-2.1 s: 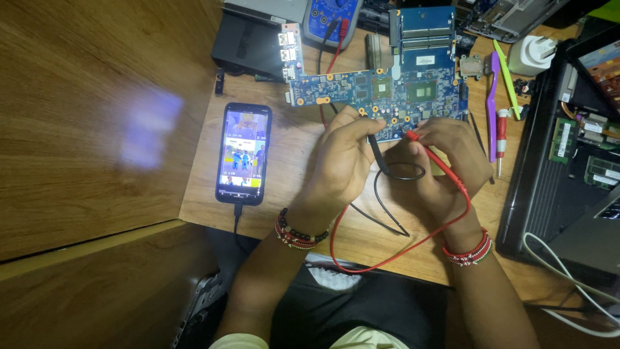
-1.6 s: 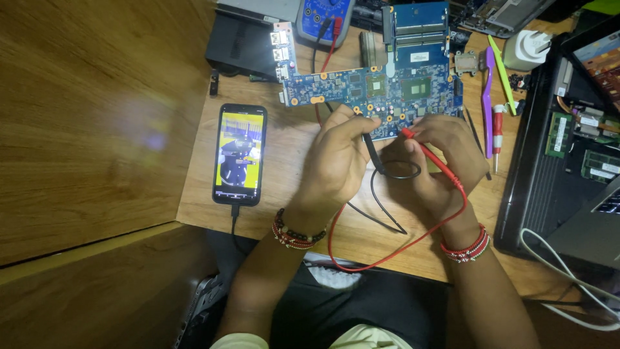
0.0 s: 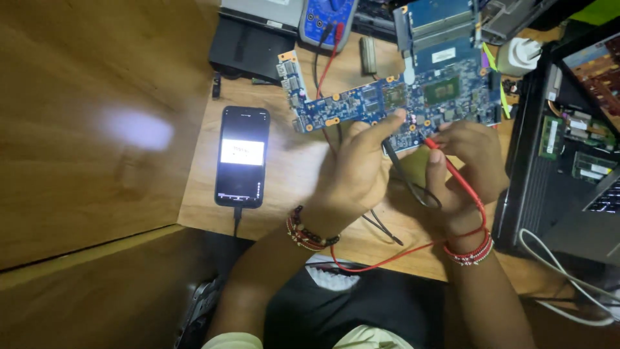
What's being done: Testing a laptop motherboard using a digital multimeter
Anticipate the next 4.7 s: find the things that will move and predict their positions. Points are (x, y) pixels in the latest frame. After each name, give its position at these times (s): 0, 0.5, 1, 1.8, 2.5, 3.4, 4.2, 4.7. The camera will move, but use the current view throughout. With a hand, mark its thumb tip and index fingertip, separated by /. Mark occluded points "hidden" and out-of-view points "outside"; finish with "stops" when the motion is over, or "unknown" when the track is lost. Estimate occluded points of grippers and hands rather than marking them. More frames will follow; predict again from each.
blue laptop motherboard: (413, 93) (410, 97) (393, 94) (401, 93) (407, 96) (405, 95) stops
red multimeter probe: (449, 166) (443, 171) (434, 174) (459, 176) (469, 169) (462, 165) stops
black multimeter probe: (393, 157) (389, 157) (373, 163) (379, 167) (388, 168) (386, 163) stops
left hand: (403, 111)/(390, 130) (399, 107)/(390, 123) (389, 108)/(386, 108) (391, 115)/(392, 104) (399, 108)/(398, 102) (397, 102)/(392, 113) (381, 120)/(375, 130) (385, 111)/(373, 124)
right hand: (440, 148)/(435, 151) (424, 148)/(430, 152) (417, 157)/(417, 153) (439, 155)/(439, 154) (454, 145)/(453, 150) (443, 141)/(447, 147) stops

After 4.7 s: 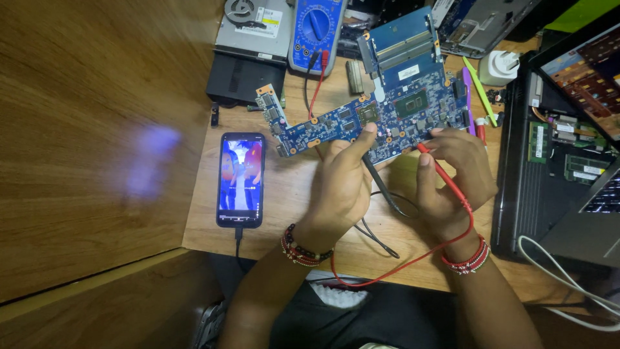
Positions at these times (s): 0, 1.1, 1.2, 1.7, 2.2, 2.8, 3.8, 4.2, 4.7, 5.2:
left hand: (369, 125)/(361, 137) (372, 122)/(365, 134) (371, 122)/(363, 134) (372, 122)/(361, 136) (370, 126)/(360, 139) (367, 134)/(363, 142) (373, 126)/(375, 131) (369, 134)/(368, 141) (373, 129)/(373, 133) (369, 133)/(368, 138)

